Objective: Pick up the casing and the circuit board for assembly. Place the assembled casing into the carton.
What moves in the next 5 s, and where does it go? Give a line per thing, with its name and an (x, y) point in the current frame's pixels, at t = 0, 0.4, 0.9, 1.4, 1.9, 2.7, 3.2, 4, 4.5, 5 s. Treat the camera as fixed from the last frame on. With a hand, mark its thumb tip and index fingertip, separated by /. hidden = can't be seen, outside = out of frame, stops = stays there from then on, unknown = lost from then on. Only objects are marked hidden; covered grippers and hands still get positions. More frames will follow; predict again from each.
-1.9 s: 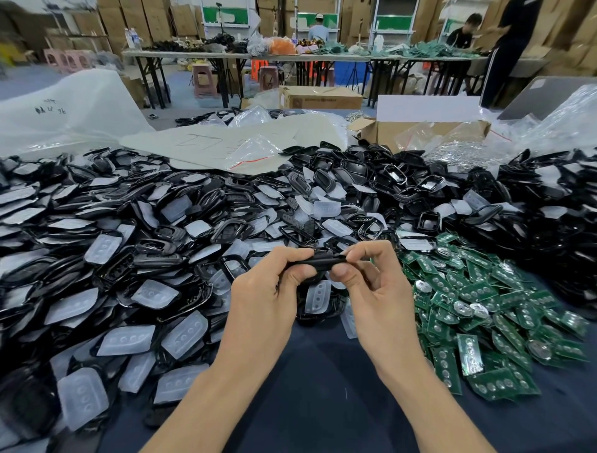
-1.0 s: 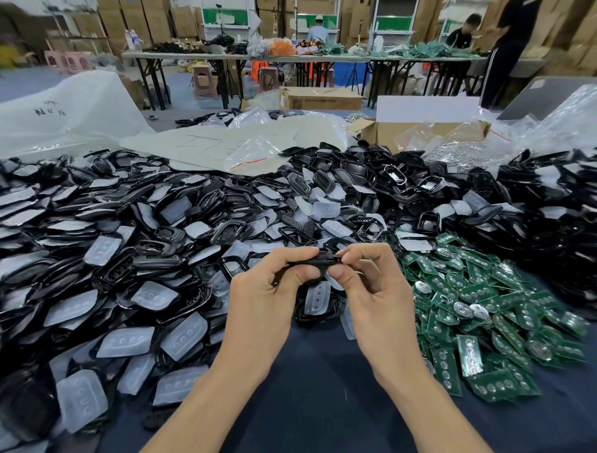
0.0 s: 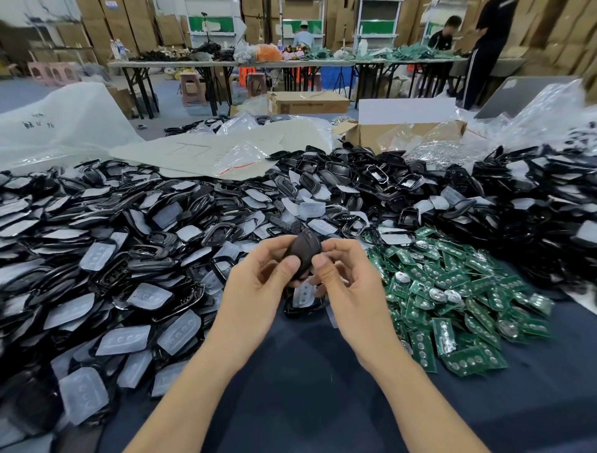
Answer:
assembled black key fob: (302, 253) (353, 279) outside hidden hidden hidden hidden hidden hidden hidden
black casing half with translucent button pad: hidden hidden hidden hidden hidden (302, 260) (302, 260) (304, 260) (304, 259) (292, 243)
left hand: (296, 258)/(300, 240) (345, 295)/(349, 280) outside unknown
right hand: (315, 258)/(315, 250) (362, 286)/(344, 280) outside unknown

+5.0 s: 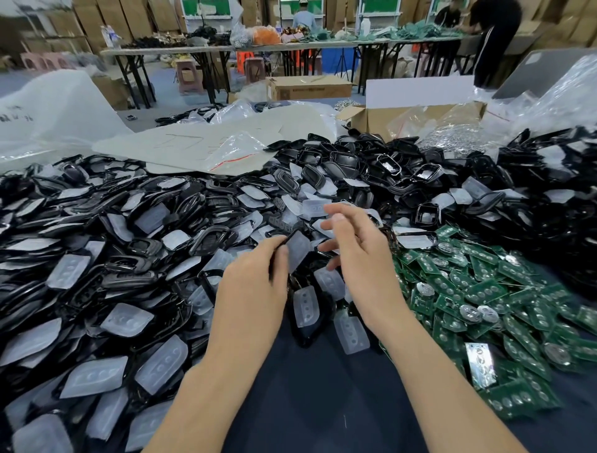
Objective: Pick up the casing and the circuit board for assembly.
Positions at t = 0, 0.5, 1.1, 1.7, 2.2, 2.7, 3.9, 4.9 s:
black casing half with translucent button pad: (295, 251) (305, 240) (297, 240) (294, 246) (286, 243) (291, 240) (298, 400) (295, 412)
left hand: (283, 247)/(288, 239) (293, 242)/(303, 228) (293, 244)/(302, 251) (288, 245)/(294, 248) (278, 244)/(285, 230) (282, 242)/(287, 226) (295, 399)/(289, 381) (261, 397)/(280, 379)
right hand: (336, 218)/(320, 209) (315, 224)/(309, 223) (309, 228)/(303, 223) (312, 229)/(291, 230) (305, 226)/(286, 223) (303, 235)/(293, 229) (315, 393)/(296, 383) (337, 390)/(323, 368)

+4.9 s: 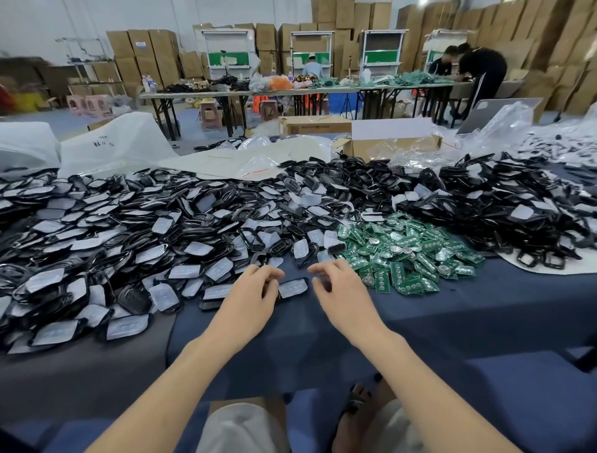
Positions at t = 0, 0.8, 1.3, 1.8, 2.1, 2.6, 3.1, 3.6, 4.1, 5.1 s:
left hand: (274, 278)/(284, 273) (270, 296)/(286, 291) (265, 293)/(279, 291) (263, 298)/(277, 296) (264, 295)/(278, 287) (263, 297)/(275, 298) (264, 298)/(276, 288) (266, 298)/(285, 288) (260, 274)/(282, 262) (353, 184)/(354, 179)
right hand: (315, 278)/(308, 270) (299, 290)/(297, 283) (298, 292)/(298, 290) (298, 291)/(297, 289) (298, 292)/(296, 290) (298, 294)/(295, 292) (299, 294)/(297, 291) (297, 292)/(293, 286) (307, 277)/(298, 268) (370, 203)/(368, 203)

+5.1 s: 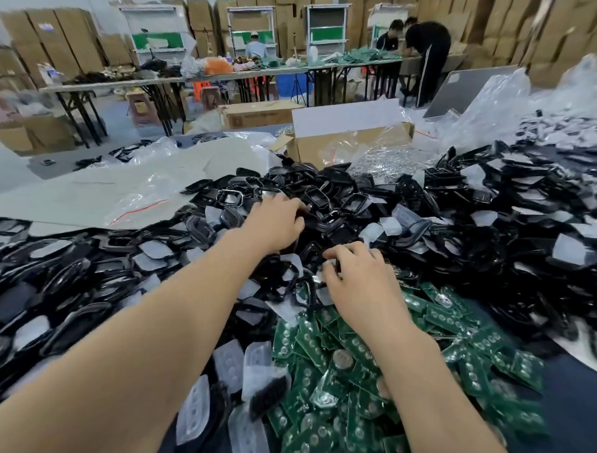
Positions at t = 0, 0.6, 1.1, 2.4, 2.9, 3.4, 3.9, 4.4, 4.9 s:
black casing back half: hidden (322, 214) (344, 239) (184, 297) (173, 303) (179, 297) (185, 290) (182, 295) (163, 316)
green circuit board: hidden hidden hidden (123, 330) (137, 335) (127, 332) (118, 309) (134, 327) (140, 327)
left hand: (300, 216)/(301, 203) (319, 226)/(316, 226) (334, 361)/(337, 322) (121, 325)/(125, 300) (134, 326)/(135, 307) (122, 322)/(123, 304) (116, 328)/(111, 285) (122, 330)/(134, 319) (122, 324)/(121, 316)
right hand: (329, 258)/(326, 252) (328, 217)/(308, 229) (349, 220)/(330, 225) (188, 312)/(178, 288) (174, 323)/(164, 297) (185, 319)/(169, 300) (194, 304)/(183, 284) (196, 300)/(182, 285) (179, 317)/(165, 294)

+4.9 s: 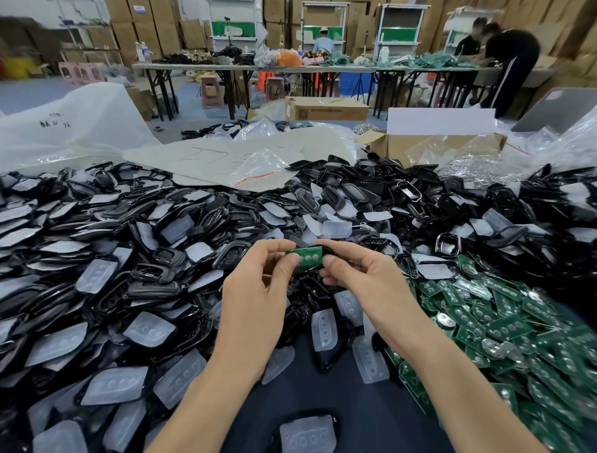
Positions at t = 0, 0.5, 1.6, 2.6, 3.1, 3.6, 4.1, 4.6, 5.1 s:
black casing back half: (312, 255) (310, 254) (305, 259) (306, 257) (307, 257) (307, 256) (309, 262) (310, 263) (321, 266)
green circuit board: (307, 257) (306, 256) (300, 261) (305, 258) (306, 258) (306, 258) (308, 262) (310, 264) (320, 267)
left hand: (292, 253)/(297, 245) (293, 255)/(298, 251) (293, 257)/(290, 252) (296, 255)/(304, 257) (299, 255)/(307, 255) (300, 253)/(308, 257) (307, 254)/(311, 255) (301, 256)/(313, 254) (307, 266)/(300, 240)
right hand: (324, 259)/(316, 239) (323, 258)/(317, 244) (312, 268)/(316, 253) (318, 263)/(318, 253) (320, 262)/(319, 253) (318, 262)/(318, 249) (316, 259)/(316, 256) (315, 266)/(318, 255) (315, 276)/(314, 259)

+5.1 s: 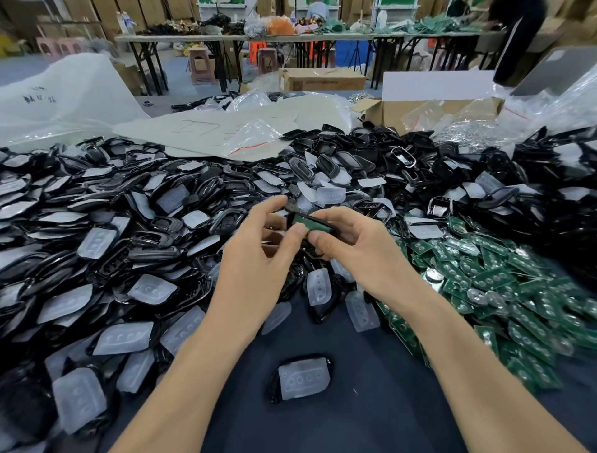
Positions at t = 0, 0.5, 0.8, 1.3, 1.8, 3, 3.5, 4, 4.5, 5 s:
black casing half with translucent button pad: (301, 378) (303, 374) (310, 347) (313, 226) (319, 233) (323, 224) (319, 218) (301, 216) (284, 207) (298, 210)
black casing back half: (313, 224) (359, 208) (355, 239) (354, 248) (356, 240) (357, 245) (355, 248) (344, 256) (340, 239) (355, 219)
green circuit board: (312, 225) (359, 206) (357, 235) (354, 248) (355, 238) hidden hidden (343, 259) (341, 238) (356, 219)
left hand: (300, 224)/(293, 199) (312, 367)/(313, 350) (315, 340)/(313, 341) (316, 221)/(314, 212) (325, 240)/(331, 223) (317, 225)/(324, 220) (297, 218)/(313, 211) (301, 219)/(315, 223) (286, 210)/(294, 213) (294, 215)/(292, 189)
right hand: (308, 234)/(307, 218) (356, 214)/(359, 203) (351, 239)/(356, 222) (344, 232)/(331, 219) (330, 222)/(328, 231) (340, 215)/(342, 228) (333, 221)/(332, 231) (327, 236)/(324, 217) (332, 226)/(330, 218) (339, 218)/(344, 208)

